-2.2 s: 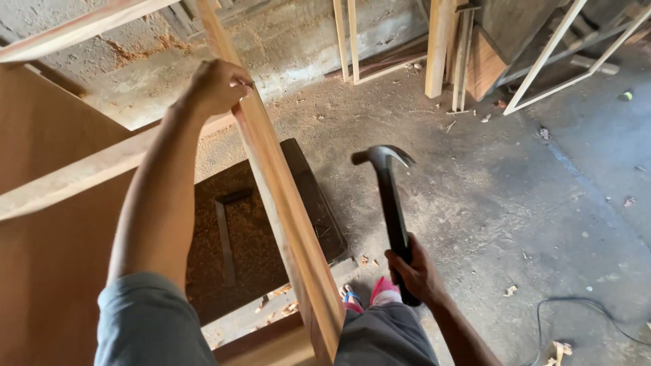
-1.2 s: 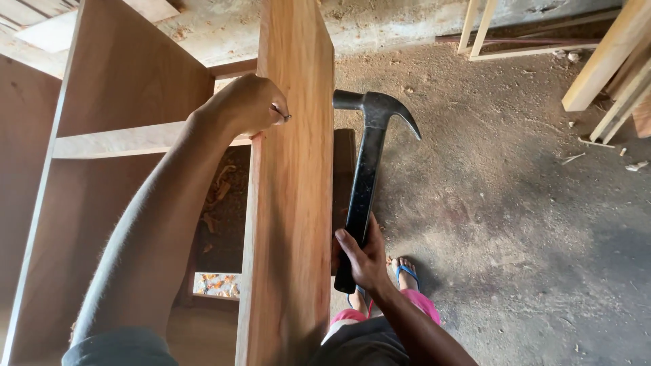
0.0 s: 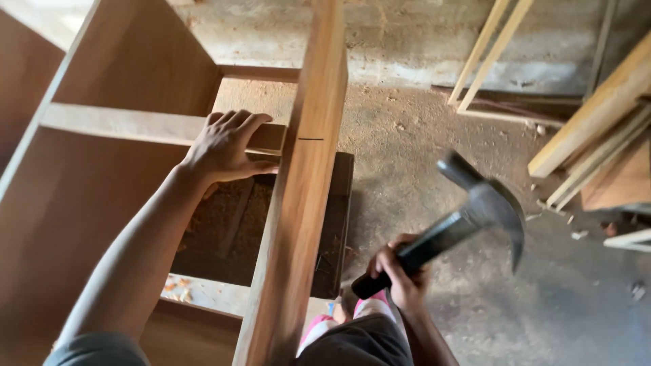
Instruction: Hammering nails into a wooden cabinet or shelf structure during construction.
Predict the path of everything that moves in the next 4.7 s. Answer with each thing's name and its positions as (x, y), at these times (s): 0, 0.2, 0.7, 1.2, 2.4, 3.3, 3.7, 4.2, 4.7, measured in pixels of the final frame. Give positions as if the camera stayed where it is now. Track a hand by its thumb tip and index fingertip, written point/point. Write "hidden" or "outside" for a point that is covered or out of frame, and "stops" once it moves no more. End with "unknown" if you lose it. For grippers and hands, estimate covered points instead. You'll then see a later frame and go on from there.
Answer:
claw hammer with black handle: (448, 234) (447, 208) (416, 131) (395, 147) (362, 206) (355, 203) (351, 209) (379, 205) (368, 209)
left hand: (277, 169)/(267, 114) (279, 167)/(265, 125) (281, 159)/(265, 128) (284, 159)/(267, 130) (279, 161)/(265, 134) (277, 161)/(268, 132) (276, 165)/(269, 127) (270, 165)/(265, 130) (257, 159)/(266, 128)
right hand: (384, 257)/(391, 245) (402, 229)/(394, 222) (387, 159)/(381, 161) (371, 174)/(367, 170) (351, 225)/(350, 209) (343, 225)/(341, 217) (342, 229)/(340, 230) (361, 222)/(358, 214) (351, 226)/(348, 217)

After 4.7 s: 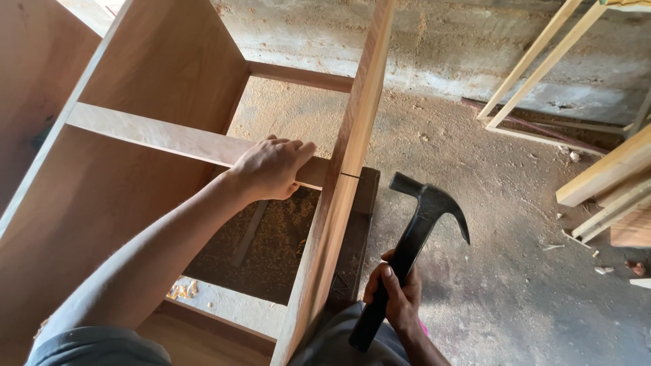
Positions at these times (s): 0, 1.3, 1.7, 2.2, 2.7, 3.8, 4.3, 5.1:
claw hammer with black handle: (407, 251) (448, 251) (408, 239) (397, 238) (390, 244) (392, 236) (383, 248) (385, 230)
left hand: (293, 184)/(306, 153) (294, 182)/(304, 157) (294, 185)/(308, 152) (295, 183)/(306, 153) (294, 187)/(307, 154) (296, 181)/(305, 153) (312, 131)/(307, 123) (330, 172)/(306, 176)
right hand: (388, 268)/(384, 256) (419, 267)/(414, 253) (392, 261)/(387, 252) (380, 264)/(376, 255) (377, 262)/(372, 253) (376, 257)/(373, 254) (391, 244)/(388, 234) (377, 239)/(383, 215)

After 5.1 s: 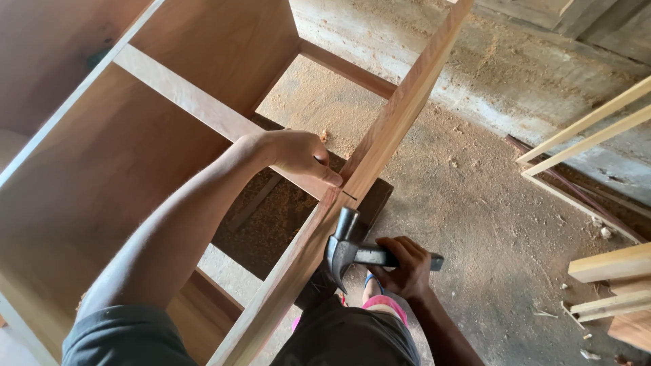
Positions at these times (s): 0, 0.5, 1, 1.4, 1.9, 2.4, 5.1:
claw hammer with black handle: (374, 255) (403, 263) (390, 301) (441, 326) (365, 282) (364, 271) hidden
left hand: (338, 185)/(316, 179) (275, 206)/(267, 193) (281, 164)/(304, 143) (278, 172)/(302, 145) (281, 168)/(303, 144) (282, 167)/(303, 143) (322, 275)/(318, 271)
right hand: (364, 261)/(378, 240) (395, 278)/(391, 260) (348, 315)/(358, 298) (376, 317)/(374, 306) (359, 303)/(353, 299) (350, 301)/(348, 295) unknown

